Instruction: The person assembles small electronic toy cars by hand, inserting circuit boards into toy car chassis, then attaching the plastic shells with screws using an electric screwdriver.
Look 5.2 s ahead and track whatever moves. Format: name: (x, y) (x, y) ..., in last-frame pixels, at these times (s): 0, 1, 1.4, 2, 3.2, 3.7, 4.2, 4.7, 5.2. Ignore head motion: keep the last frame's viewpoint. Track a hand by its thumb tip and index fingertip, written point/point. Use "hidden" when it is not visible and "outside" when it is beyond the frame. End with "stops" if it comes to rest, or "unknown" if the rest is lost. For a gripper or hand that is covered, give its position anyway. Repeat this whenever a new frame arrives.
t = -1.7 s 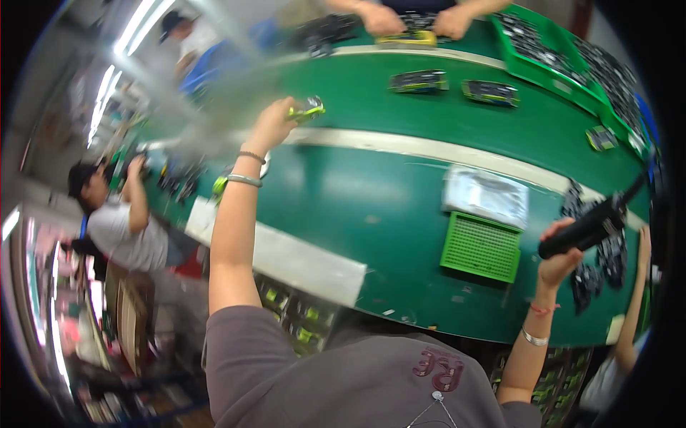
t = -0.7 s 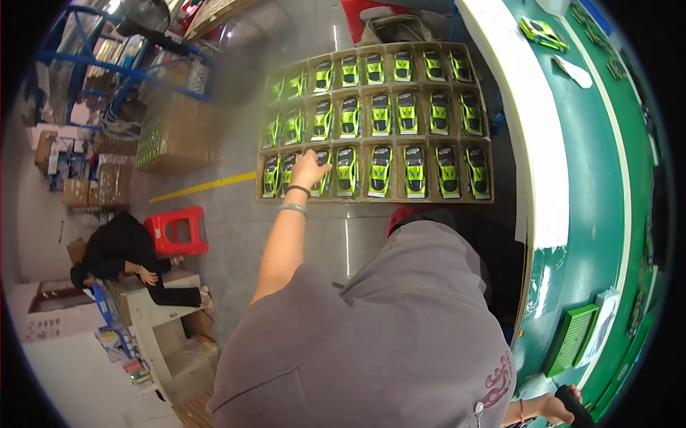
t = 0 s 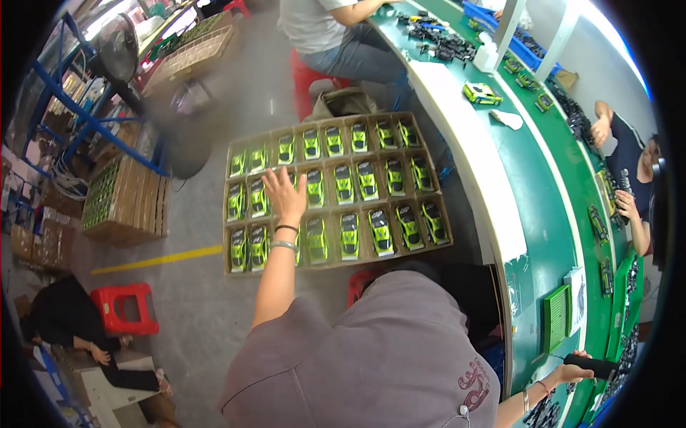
black electric screwdriver: (593, 367) (588, 363) (586, 361) (587, 366) (599, 350) (608, 358) (617, 345) (619, 326) (608, 350)
lime green toy car: (598, 225) (598, 225) (597, 231) (580, 301) stops
left hand: (304, 177)/(282, 167) (485, 102)/(486, 87) (591, 233)/(601, 226) (575, 295)/(586, 296) (567, 304)/(580, 303) (568, 299)/(580, 305) unknown
right hand: (591, 375)/(587, 353) (584, 370)/(574, 354) (582, 369)/(571, 349) (583, 371)/(572, 351) (592, 358)/(587, 326) (597, 378)/(601, 334) (609, 357)/(606, 324) (616, 330)/(601, 312) (599, 367)/(596, 327)

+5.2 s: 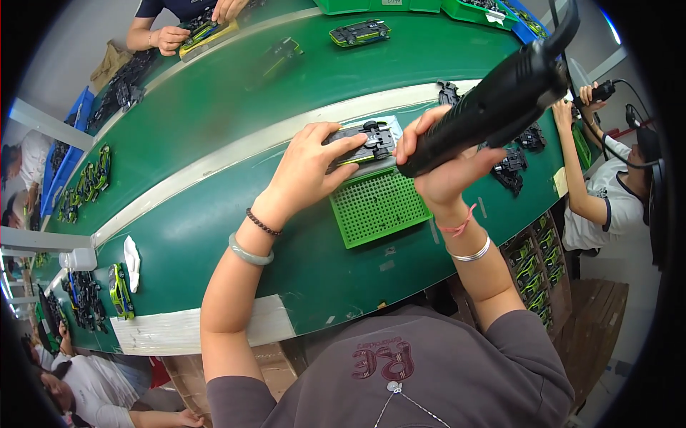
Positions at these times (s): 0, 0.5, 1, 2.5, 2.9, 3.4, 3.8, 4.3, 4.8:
black electric screwdriver: (482, 110) (467, 118) (462, 113) (307, 57) (508, 104) (500, 124) (495, 122) (494, 123) (488, 122)
lime green toy car: (358, 144) (358, 144) (347, 145) (352, 147) (352, 146) (353, 145) (352, 146) (283, 132) (213, 125)
left hand: (353, 165)/(363, 137) (351, 166)/(363, 138) (328, 177)/(317, 123) (324, 179)/(315, 137) (328, 173)/(324, 147) (328, 172)/(325, 169) (327, 173)/(319, 127) (259, 149)/(248, 102) (231, 119)/(226, 96)
right hand: (513, 161)/(420, 128) (490, 165)/(410, 135) (483, 166)/(407, 133) (320, 81)/(294, 112) (532, 147)/(454, 111) (512, 155)/(458, 132) (505, 155)/(453, 134) (501, 153)/(450, 134) (498, 150)/(450, 133)

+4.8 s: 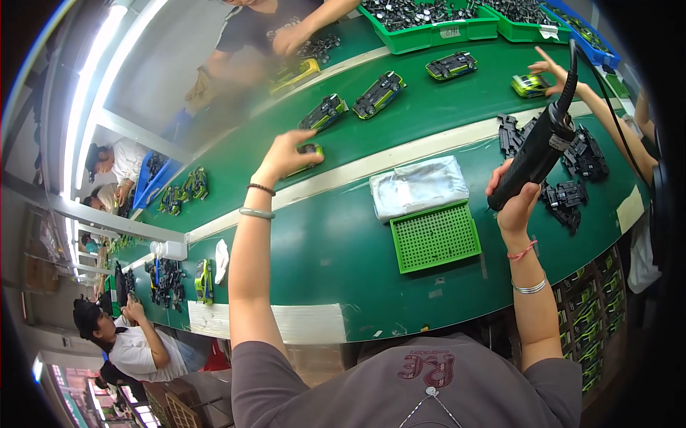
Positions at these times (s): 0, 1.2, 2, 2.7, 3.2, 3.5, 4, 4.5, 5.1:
black electric screwdriver: (533, 157) (527, 151) (527, 144) (524, 160) (520, 159) (521, 156) (554, 177) (506, 166) (509, 158)
lime green toy car: (300, 159) (184, 289) hidden hidden hidden hidden hidden hidden hidden
lime green toy car: (378, 94) (378, 94) (378, 94) (378, 94) (415, 92) (421, 178) (419, 183) stops
left hand: (315, 155)/(311, 134) (185, 295)/(176, 286) (223, 341)/(226, 343) (374, 120)/(366, 100) (407, 112)/(403, 93) (407, 198)/(414, 171) (406, 205)/(416, 180) stops
right hand: (539, 187)/(501, 170) (539, 173)/(505, 154) (544, 158)/(505, 150) (527, 196)/(495, 175) (522, 191)/(490, 179) (523, 193)/(490, 177) (561, 235)/(494, 178) (517, 216)/(459, 182) (528, 210)/(464, 173)

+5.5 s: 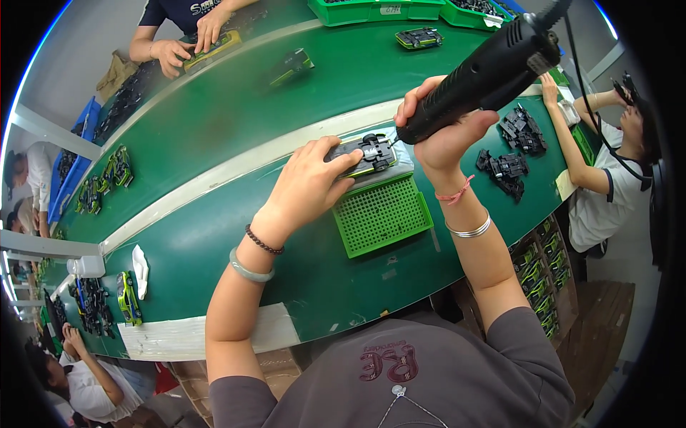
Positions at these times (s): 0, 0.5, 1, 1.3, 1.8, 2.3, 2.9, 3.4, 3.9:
black electric screwdriver: (479, 79) (456, 75) (469, 86) (477, 93) (480, 144) (476, 149) (469, 132) (348, 64) (311, 72)
lime green toy car: (360, 157) (360, 157) (360, 157) (359, 156) (362, 155) (362, 155) (350, 159) (333, 164) (346, 160)
right hand: (508, 129)/(419, 92) (471, 113)/(402, 97) unknown

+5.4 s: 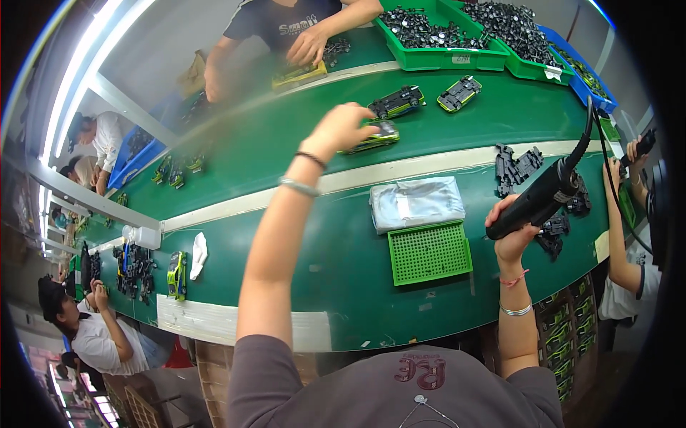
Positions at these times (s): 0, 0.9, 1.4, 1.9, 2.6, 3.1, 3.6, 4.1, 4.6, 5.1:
black electric screwdriver: (534, 199) (533, 188) (529, 183) (530, 193) (527, 201) (530, 196) (530, 195) (530, 195) (531, 196) (510, 186)
lime green toy car: (370, 137) (166, 296) (215, 352) hidden hidden hidden hidden hidden hidden hidden
lime green toy car: (397, 103) (397, 103) (397, 103) (397, 103) (416, 99) (433, 197) (433, 198) (431, 196) (428, 198) (422, 198)
left hand: (374, 133)/(371, 118) (165, 296)/(153, 295) (207, 349)/(211, 357) (154, 262)/(147, 261) (411, 115)/(408, 97) (408, 215)/(415, 190) (428, 197)/(417, 177) (433, 200)/(420, 182) (424, 213)/(431, 194) (418, 216)/(431, 194)
right hand: (539, 230)/(501, 206) (540, 212)/(505, 186) (539, 204)/(506, 178) (533, 225)/(502, 197) (530, 233)/(497, 206) (528, 229)/(493, 205) (528, 229)/(493, 205) (526, 228)/(493, 205) (532, 232)/(495, 206) (523, 230)/(461, 196)

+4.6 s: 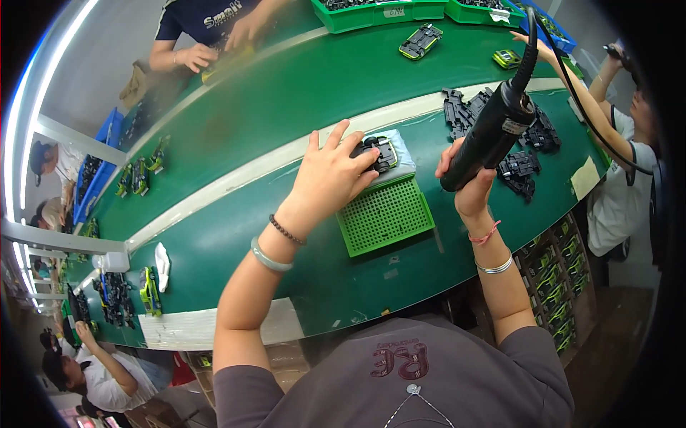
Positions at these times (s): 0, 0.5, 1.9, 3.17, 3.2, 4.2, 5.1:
black electric screwdriver: (489, 136) (457, 127) (450, 74) (448, 124) (447, 125) (398, 72) (296, 89)
lime green toy car: (367, 157) (363, 158) (364, 158) (363, 157) (363, 157) (342, 165) (348, 165)
left hand: (372, 174)/(375, 153) (365, 178)/(375, 152) (364, 178)/(375, 153) (364, 178)/(375, 151) (363, 178)/(375, 151) (329, 194)/(320, 154) (329, 194)/(322, 159)
right hand: (496, 175)/(449, 153) (482, 175)/(404, 148) (476, 111)/(403, 95) (469, 170)/(398, 148) (469, 170)/(398, 148) (449, 123)/(339, 107) (304, 121)/(295, 139)

